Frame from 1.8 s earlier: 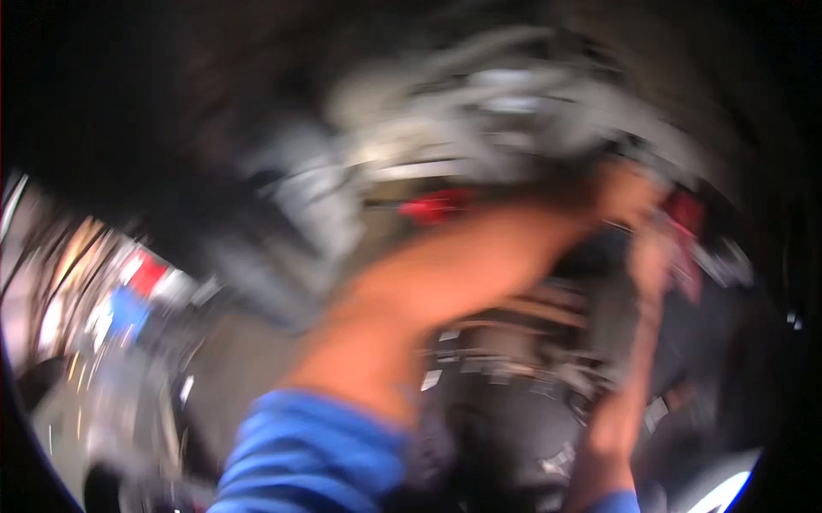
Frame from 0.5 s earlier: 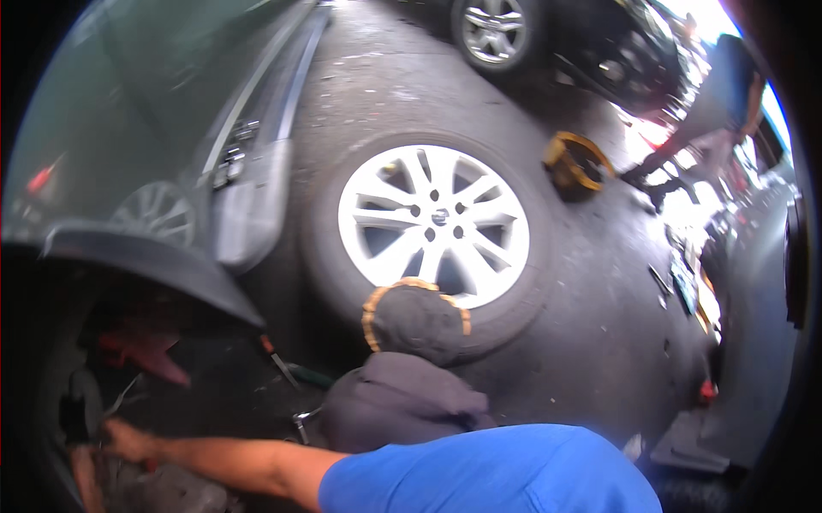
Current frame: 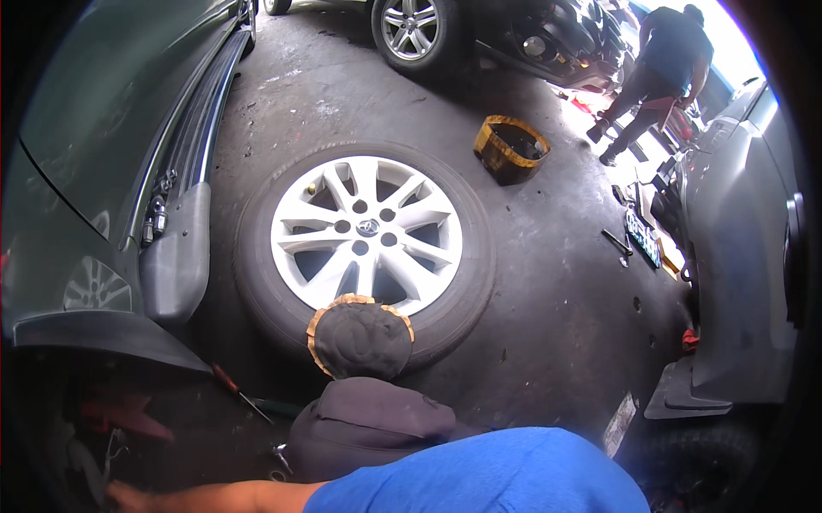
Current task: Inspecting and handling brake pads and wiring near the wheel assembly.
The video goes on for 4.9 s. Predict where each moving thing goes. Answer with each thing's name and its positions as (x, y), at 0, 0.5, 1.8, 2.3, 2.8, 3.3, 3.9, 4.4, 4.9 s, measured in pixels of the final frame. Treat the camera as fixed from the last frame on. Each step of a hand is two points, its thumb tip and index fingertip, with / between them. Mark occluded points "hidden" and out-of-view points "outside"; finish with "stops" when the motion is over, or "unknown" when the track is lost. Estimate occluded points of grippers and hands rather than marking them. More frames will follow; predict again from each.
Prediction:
right hand: (109, 512)/(100, 498) (118, 497)/(120, 498) (116, 506)/(120, 504) (106, 497)/(113, 506) stops

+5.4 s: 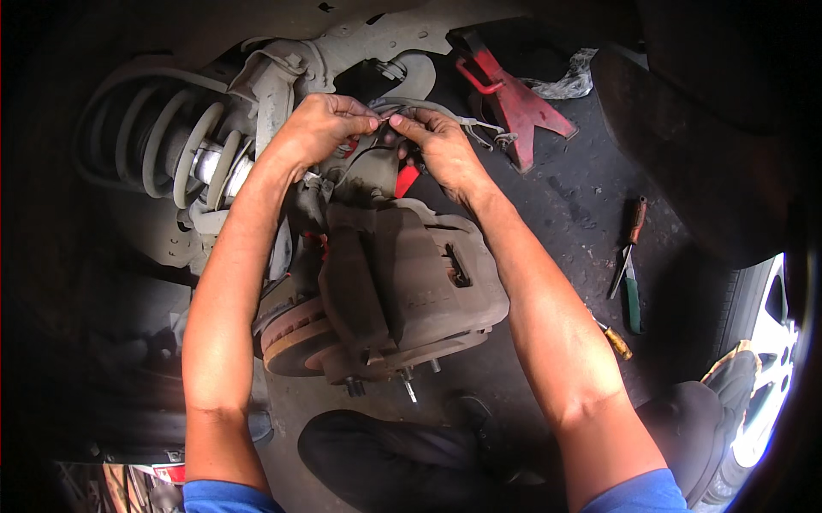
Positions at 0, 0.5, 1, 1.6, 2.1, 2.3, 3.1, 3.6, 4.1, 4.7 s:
left hand: (377, 120)/(375, 122) (376, 111)/(376, 125) (384, 118)/(380, 133) (374, 122)/(378, 125) (373, 135)/(373, 124) (373, 133)/(370, 117) (373, 123)/(367, 121) (361, 132)/(370, 113) (365, 144)/(381, 131) (372, 129)/(367, 118)
right hand: (392, 117)/(385, 123) (391, 118)/(385, 124) (390, 117)/(384, 124) (391, 116)/(383, 122) (392, 117)/(384, 122) (392, 116)/(384, 121) (383, 125)/(382, 129) (389, 127)/(384, 135) (392, 131)/(388, 139) (384, 137)/(384, 138)

